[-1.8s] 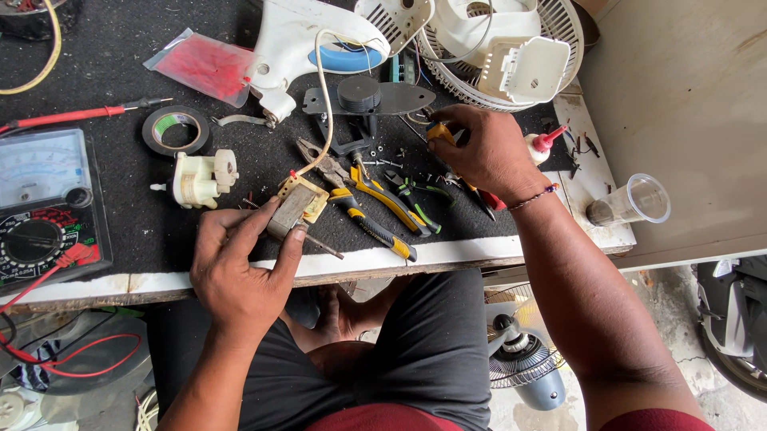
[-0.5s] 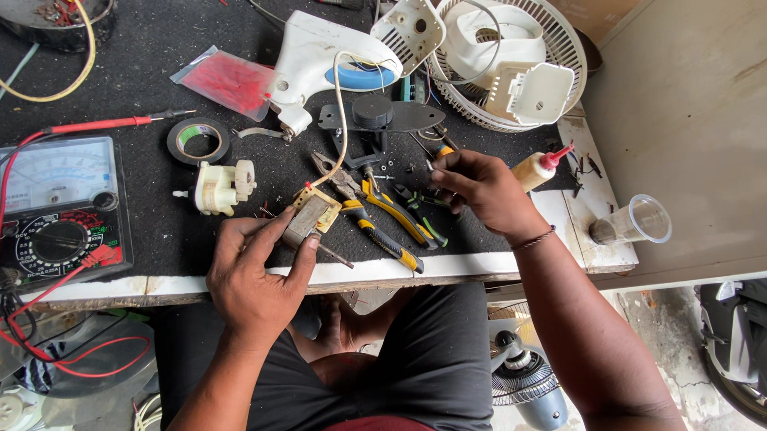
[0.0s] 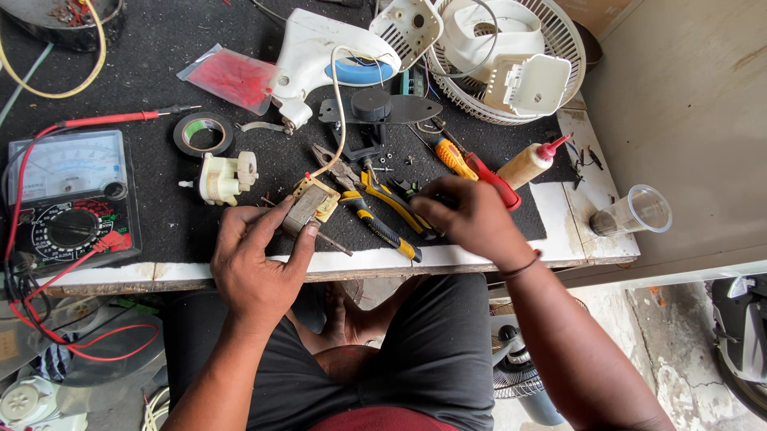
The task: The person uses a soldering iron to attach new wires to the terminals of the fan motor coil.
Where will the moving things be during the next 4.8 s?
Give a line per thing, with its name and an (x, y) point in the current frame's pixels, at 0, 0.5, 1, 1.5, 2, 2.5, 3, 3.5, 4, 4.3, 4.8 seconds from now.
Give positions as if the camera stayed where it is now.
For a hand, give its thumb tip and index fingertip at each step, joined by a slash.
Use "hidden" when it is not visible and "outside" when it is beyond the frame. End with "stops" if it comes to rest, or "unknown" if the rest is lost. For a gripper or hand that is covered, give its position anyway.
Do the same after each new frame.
small fan motor with yellow coil: (309, 207) (292, 204) (288, 204) stops
green-handled cutters: (407, 192) (399, 210) (413, 182) (426, 200) stops
yellow and black pliers: (367, 202) (354, 205) (336, 202) stops
long thin metal screw: hidden hidden hidden hidden hidden (386, 240) (307, 230) (302, 223) stops
left hand: (309, 222)/(290, 202) (291, 218)/(273, 199) (289, 217)/(268, 200) (287, 218)/(267, 201) (296, 221)/(272, 208) (294, 224)/(271, 213) (287, 228)/(265, 212) stops
right hand: (414, 210)/(415, 202) (375, 223)/(390, 211) (391, 174)/(391, 159) (422, 162)/(423, 152) (460, 172)/(446, 164) (375, 246)/(373, 231) (311, 233)/(303, 225) (307, 228)/(306, 216) stops

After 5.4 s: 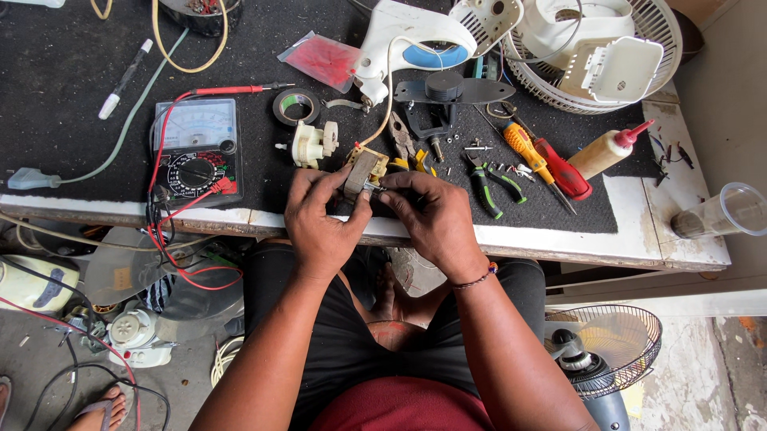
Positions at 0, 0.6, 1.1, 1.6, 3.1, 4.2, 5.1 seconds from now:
cream plastic gearbox: (313, 144) (313, 144) (313, 144) (313, 144) (313, 144) (313, 144) (308, 162)
left hand: (361, 192)/(350, 173) (361, 191)/(350, 172) (361, 192)/(350, 173) (361, 193)/(350, 173) (363, 196)/(340, 161) (313, 177)/(323, 118) (314, 154)/(296, 158)
right hand: (385, 195)/(381, 184) (381, 191)/(380, 187) (382, 190)/(382, 186) (378, 190)/(381, 185) (376, 185)/(380, 180) (358, 198)/(382, 188) (362, 199)/(386, 192)

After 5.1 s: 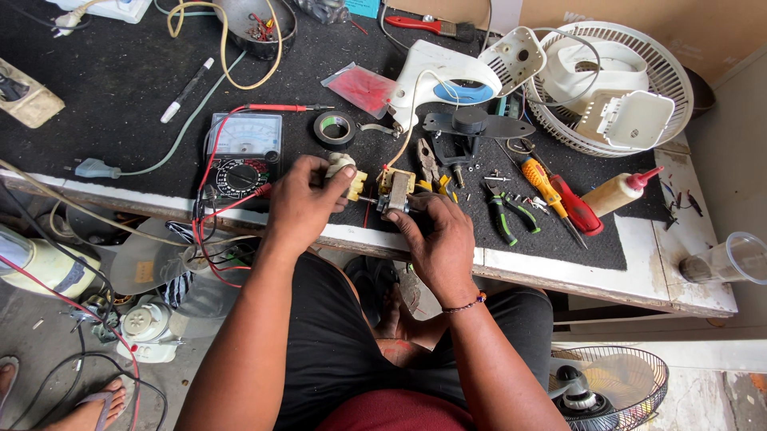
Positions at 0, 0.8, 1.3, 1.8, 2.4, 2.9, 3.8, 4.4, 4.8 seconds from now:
cream plastic gearbox: (345, 176) (352, 180) (353, 183) (361, 183) stops
left hand: (353, 169)/(333, 171) (364, 167)/(344, 176) (359, 169)/(344, 179) (381, 178)/(357, 184) (382, 181)/(356, 181) (385, 182)/(352, 181) (399, 231)/(354, 172) (402, 222)/(357, 169) (400, 222)/(355, 168)

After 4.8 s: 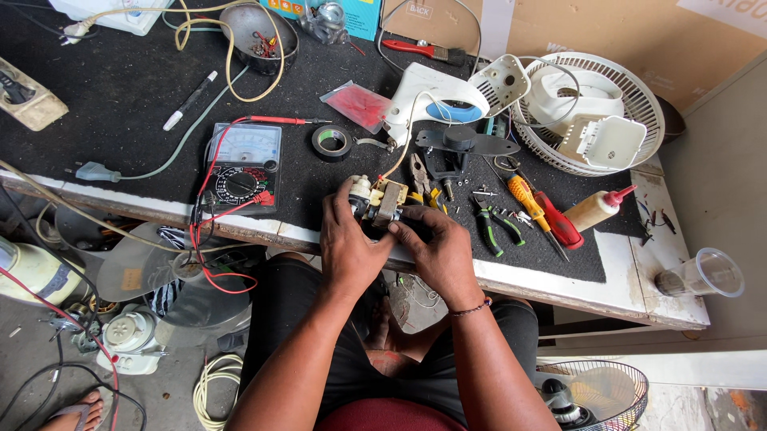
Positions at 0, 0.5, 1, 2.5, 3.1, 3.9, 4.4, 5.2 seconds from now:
small fan motor with yellow coil: (388, 201) (383, 199) (382, 199) (396, 187) (391, 187) (388, 182) stops
cream plastic gearbox: (361, 194) (355, 189) (356, 187) (367, 183) (367, 177) (366, 170) stops
red-handled screwdriver: (552, 214) (552, 214) (552, 214) (552, 214) (552, 214) (552, 214) (552, 214) (571, 230)
left hand: (393, 231)/(351, 178) (394, 223)/(345, 172) (391, 219)/(344, 172) (388, 190)/(370, 168) (383, 190)/(377, 159) (387, 188)/(372, 154) (377, 179)/(362, 147) (387, 183)/(367, 146)
right hand: (391, 225)/(400, 214) (418, 224)/(421, 207) (491, 366)/(442, 332) (390, 215)/(412, 160) (378, 217)/(408, 162) (542, 200)/(558, 180) (541, 196)/(540, 189) (553, 205)/(564, 208)

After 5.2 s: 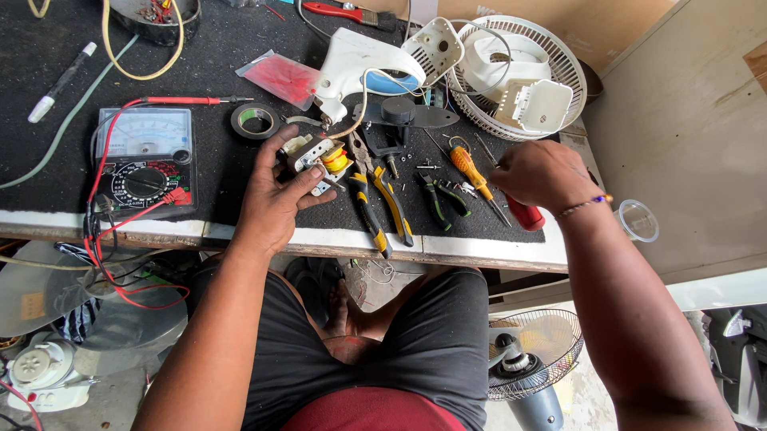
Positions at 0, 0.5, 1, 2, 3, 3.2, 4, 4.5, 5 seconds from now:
small fan motor with yellow coil: (321, 164) (325, 169) (322, 173) stops
red-handled screwdriver: (516, 204) (415, 229) (316, 263) (296, 273) (334, 271) (338, 268) (356, 269) stops
left hand: (322, 167)/(294, 125) (324, 180)/(315, 147) (330, 187)/(322, 157) (330, 191)/(324, 161) (333, 193)/(325, 161) (334, 193)/(326, 162) (338, 191)/(326, 156) stops
right hand: (494, 174)/(504, 176) (467, 220)/(456, 188) (394, 269)/(394, 234) (398, 269)/(401, 224) (431, 274)/(448, 248) (443, 260)/(446, 241) (443, 258)/(443, 256) (434, 263)/(452, 246) (427, 266)/(463, 240)

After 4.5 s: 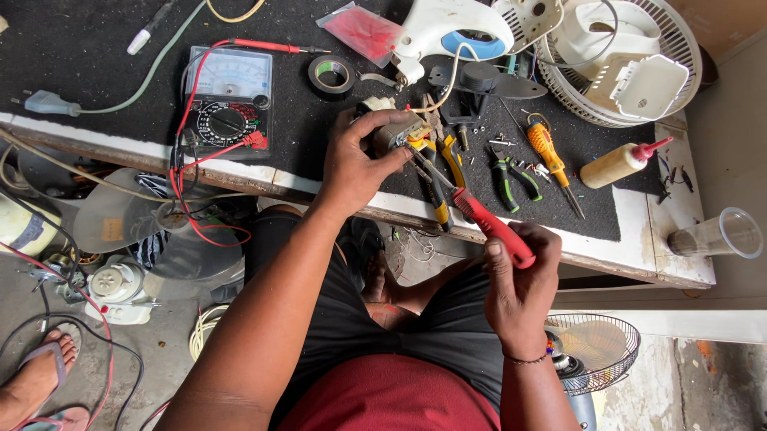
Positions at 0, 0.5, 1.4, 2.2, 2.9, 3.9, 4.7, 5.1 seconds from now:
right hand: (504, 241)/(526, 226) (495, 243)/(540, 221) (525, 235)/(514, 227) (496, 250)/(521, 226) (513, 240)/(520, 235) (518, 234)/(506, 240) (518, 240)/(513, 228) (489, 251)/(524, 226)

